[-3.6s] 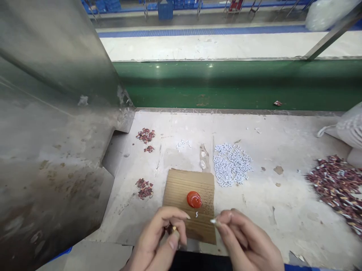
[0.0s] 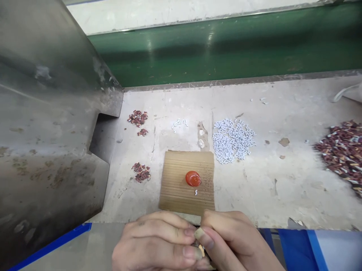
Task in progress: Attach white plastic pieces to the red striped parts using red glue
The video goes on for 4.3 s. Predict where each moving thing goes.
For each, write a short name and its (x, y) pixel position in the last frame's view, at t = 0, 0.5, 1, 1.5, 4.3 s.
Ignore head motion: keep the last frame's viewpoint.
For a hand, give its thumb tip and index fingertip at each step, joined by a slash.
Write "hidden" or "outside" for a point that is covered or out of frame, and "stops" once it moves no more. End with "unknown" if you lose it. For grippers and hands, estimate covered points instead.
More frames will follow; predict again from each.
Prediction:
red striped part: hidden hidden (202, 203) (227, 67) (311, 35)
small white plastic piece: hidden (213, 254) (209, 218) hidden hidden
left hand: (204, 270)/(205, 263) outside/(198, 249) (148, 199)/(150, 184) (132, 173)/(137, 158) (182, 231)/(182, 203)

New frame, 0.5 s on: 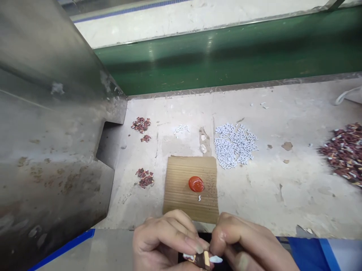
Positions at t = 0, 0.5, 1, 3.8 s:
red striped part: hidden (204, 210) (226, 75) (298, 54)
small white plastic piece: (216, 260) (212, 224) hidden hidden
left hand: outside/(202, 255) (152, 205)/(154, 190) (136, 178)/(141, 164) (186, 237)/(186, 209)

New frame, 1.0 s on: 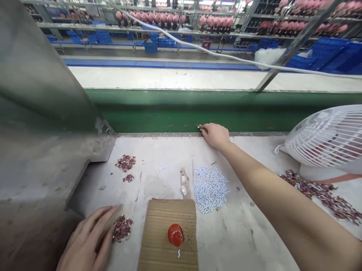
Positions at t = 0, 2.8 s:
red striped part: (201, 127) (230, 147)
left hand: (111, 229)/(120, 209) outside
right hand: (200, 127)/(201, 128) (196, 267)/outside

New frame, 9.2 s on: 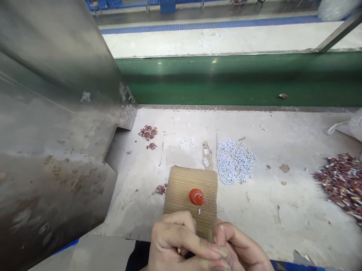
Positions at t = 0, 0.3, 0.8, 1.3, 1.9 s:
red striped part: (181, 251) (183, 248) (161, 225) (166, 235) (150, 206)
small white plastic piece: hidden hidden (224, 204) (233, 208) (205, 201)
left hand: outside/(224, 258) (226, 270)/(216, 236) (164, 228)/(175, 209) (178, 235)/(184, 225) (157, 207)/(156, 198)

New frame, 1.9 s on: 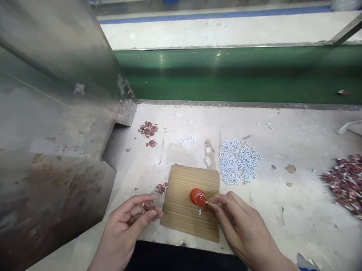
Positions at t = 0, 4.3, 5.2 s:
red striped part: (149, 206) (336, 80) (336, 80)
red striped part: hidden (139, 178) outside
left hand: (156, 207)/(155, 198) (143, 181)/(144, 175) outside/(235, 260)
right hand: (216, 205)/(211, 208) (272, 180)/(272, 190) unknown

